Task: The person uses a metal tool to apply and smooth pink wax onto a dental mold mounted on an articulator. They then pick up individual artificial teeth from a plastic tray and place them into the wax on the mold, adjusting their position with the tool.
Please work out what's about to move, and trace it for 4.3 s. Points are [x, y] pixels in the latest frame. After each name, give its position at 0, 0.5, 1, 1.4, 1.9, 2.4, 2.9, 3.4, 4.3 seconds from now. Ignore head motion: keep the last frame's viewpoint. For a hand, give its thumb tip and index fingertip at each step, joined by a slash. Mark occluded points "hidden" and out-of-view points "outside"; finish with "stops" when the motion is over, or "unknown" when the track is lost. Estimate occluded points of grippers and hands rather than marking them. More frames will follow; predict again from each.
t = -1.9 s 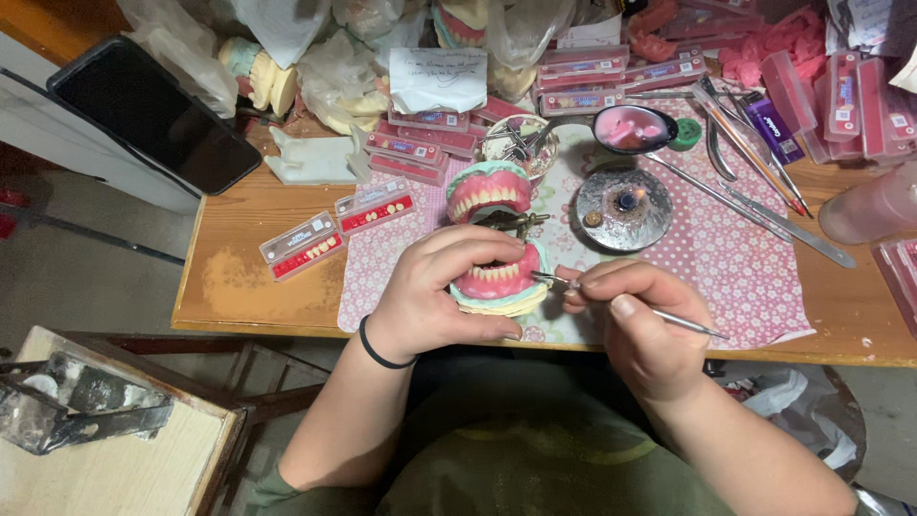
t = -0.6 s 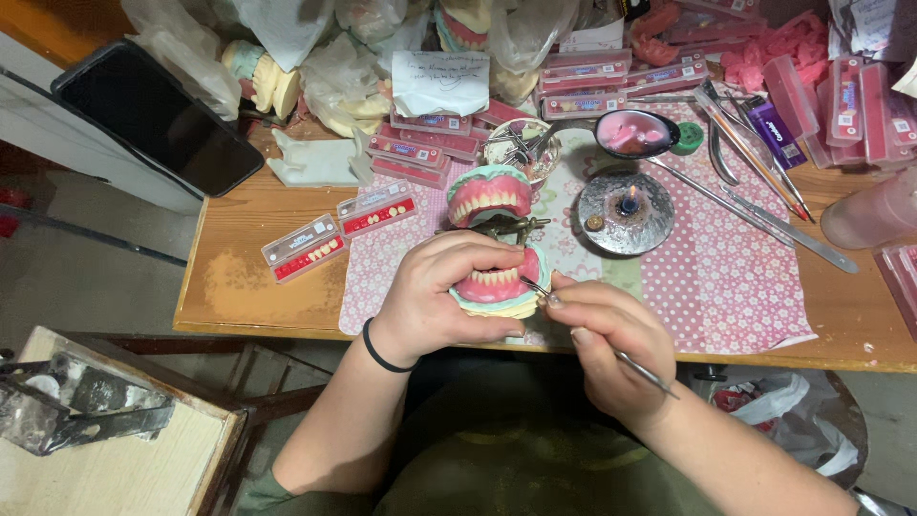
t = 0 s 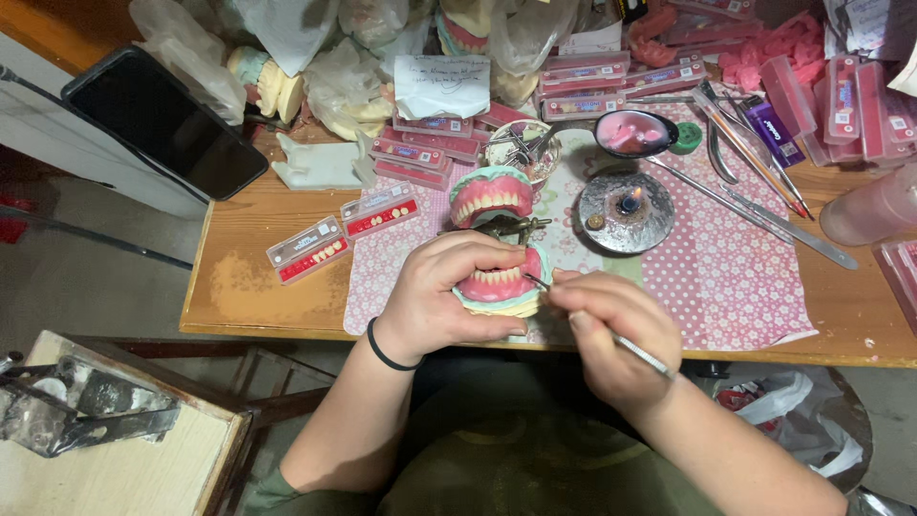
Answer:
metal wax carving tool: [602, 328] [614, 314] [610, 321] [598, 333] [550, 305] [562, 312] [620, 314] [565, 271] [581, 265]
left hand: [531, 327]/[518, 261] [531, 326]/[521, 259] [529, 326]/[520, 260] [527, 327]/[517, 261] [529, 328]/[517, 263] [531, 325]/[518, 262] [531, 330]/[517, 259] [518, 332]/[488, 257] [520, 330]/[487, 247]
right hand: [576, 308]/[560, 299] [605, 310]/[578, 299] [588, 312]/[567, 307] [582, 327]/[553, 319] [558, 329]/[542, 326] [569, 320]/[550, 316] [609, 314]/[586, 302] [527, 267]/[549, 271] [523, 262]/[558, 281]

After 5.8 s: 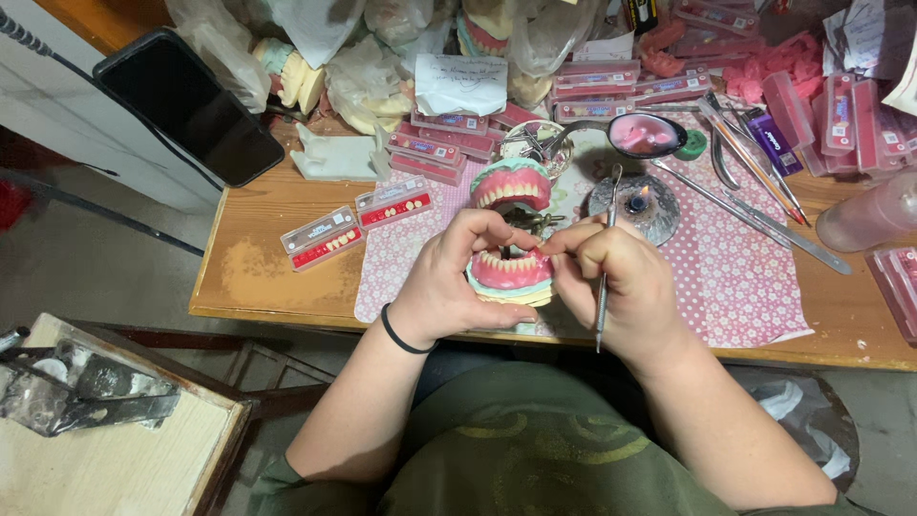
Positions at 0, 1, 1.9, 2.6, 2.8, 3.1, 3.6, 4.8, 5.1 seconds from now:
metal wax carving tool: [606, 258] [626, 295] [742, 104] [774, 180] [752, 200] [747, 220] [736, 233] [728, 226] [728, 225]
left hand: [536, 316]/[507, 236] [535, 321]/[503, 237] [495, 323]/[473, 241] [472, 280]/[447, 232] [481, 219]/[443, 168] [525, 219]/[511, 166] [512, 194]/[503, 164] [497, 189]/[477, 168] [495, 188]/[476, 166]
right hand: [554, 253]/[585, 285] [576, 256]/[612, 297] [674, 119]/[732, 111] [767, 230]/[766, 224] [743, 230]/[730, 231] [710, 240]/[737, 182] [733, 216]/[703, 198] [742, 212]/[718, 214] [745, 213]/[720, 215]

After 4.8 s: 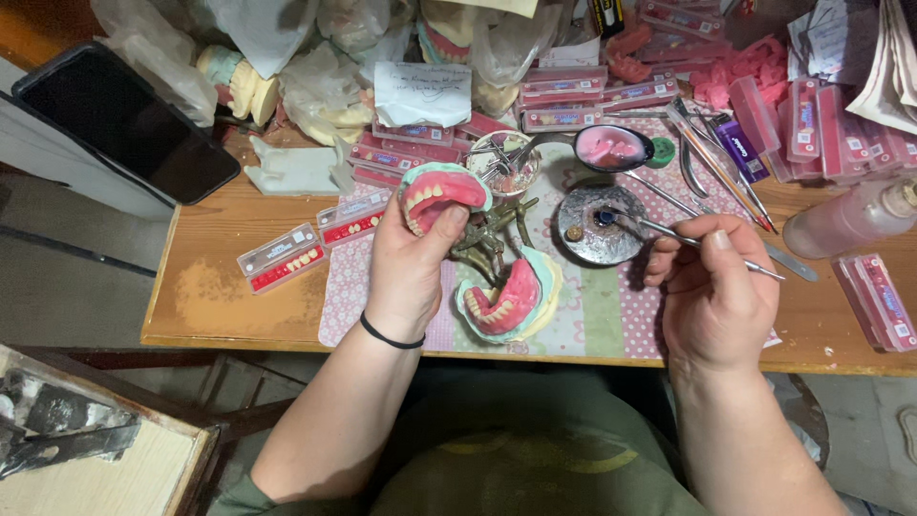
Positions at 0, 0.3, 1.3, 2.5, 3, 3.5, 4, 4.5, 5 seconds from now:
metal wax carving tool: [698, 247] [698, 245] [590, 334] [713, 186] [706, 224] [602, 328] [599, 343] [593, 335] [601, 327]
right hand: [712, 233]/[688, 233] [715, 234]/[691, 234] [605, 348]/[574, 328] [728, 171]/[706, 173] [737, 212]/[701, 214] [627, 345]/[603, 324] [620, 361]/[595, 338] [615, 353]/[590, 330] [624, 343]/[599, 324]

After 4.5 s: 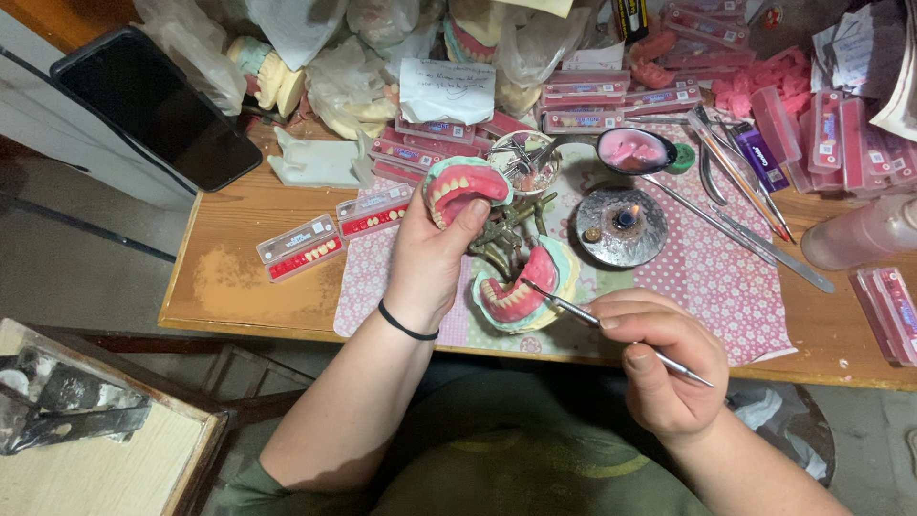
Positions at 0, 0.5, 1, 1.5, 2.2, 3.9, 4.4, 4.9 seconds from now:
metal wax carving tool: [618, 333] [625, 325] [755, 201] [780, 227] [701, 257] [713, 267] stops
articulator with pink wax denture molds: [503, 238] [502, 238] [498, 238] [486, 244] [490, 244] [504, 235] stops
left hand: [484, 204]/[466, 180] [484, 204]/[465, 178] [485, 200]/[469, 175] [492, 206]/[487, 173] [504, 230]/[486, 168] [304, 258]/[296, 269] [300, 264]/[288, 275] [335, 264]/[341, 255]
right hand: [636, 353]/[610, 330] [645, 344]/[619, 324] [780, 198]/[757, 192] [779, 241]/[762, 210] [706, 266]/[706, 255] unknown

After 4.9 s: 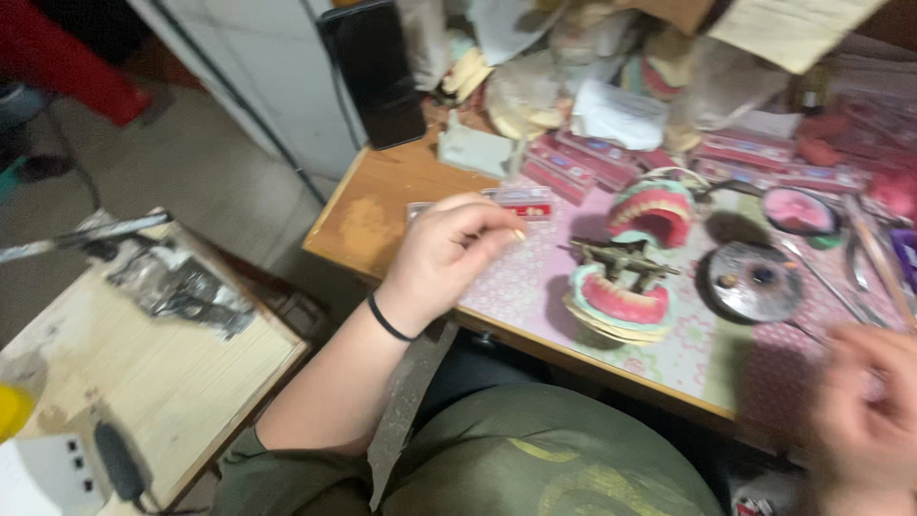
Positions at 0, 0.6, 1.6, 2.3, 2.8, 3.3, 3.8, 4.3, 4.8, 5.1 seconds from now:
small artificial tooth: [519, 234] [711, 256] [668, 302] stops
left hand: [516, 235]/[519, 230] [707, 270]/[702, 271] [642, 365]/[651, 240] [642, 365]/[652, 247] stops
right hand: [846, 340]/[835, 331] [716, 284]/[719, 267] [672, 306]/[670, 294] [684, 302]/[677, 289] [677, 299]/[674, 295] [680, 297]/[679, 302] [685, 298]/[681, 300] [678, 298]/[675, 300] stops

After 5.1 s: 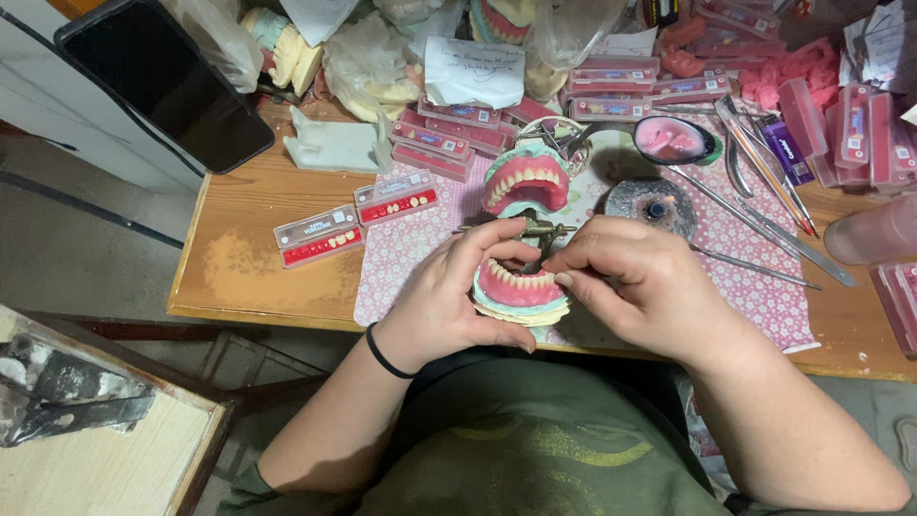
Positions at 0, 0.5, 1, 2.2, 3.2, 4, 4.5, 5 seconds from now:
articulator with pink wax denture molds: [523, 232] [524, 232] [523, 232] [523, 232] [523, 232] [526, 233] [543, 244] [533, 241]
left hand: [535, 354]/[521, 225] [536, 354]/[520, 221] [535, 354]/[519, 222] [534, 355]/[514, 220] [533, 355]/[509, 217] [528, 367]/[509, 226] [558, 220]/[524, 122] [566, 234]/[548, 147]
right hand: [554, 273]/[553, 279] [560, 270]/[554, 269] [556, 272]/[555, 278] [558, 271]/[552, 274] [558, 273]/[554, 275] [622, 254]/[601, 244] [793, 233]/[775, 229] [759, 233]/[757, 215]

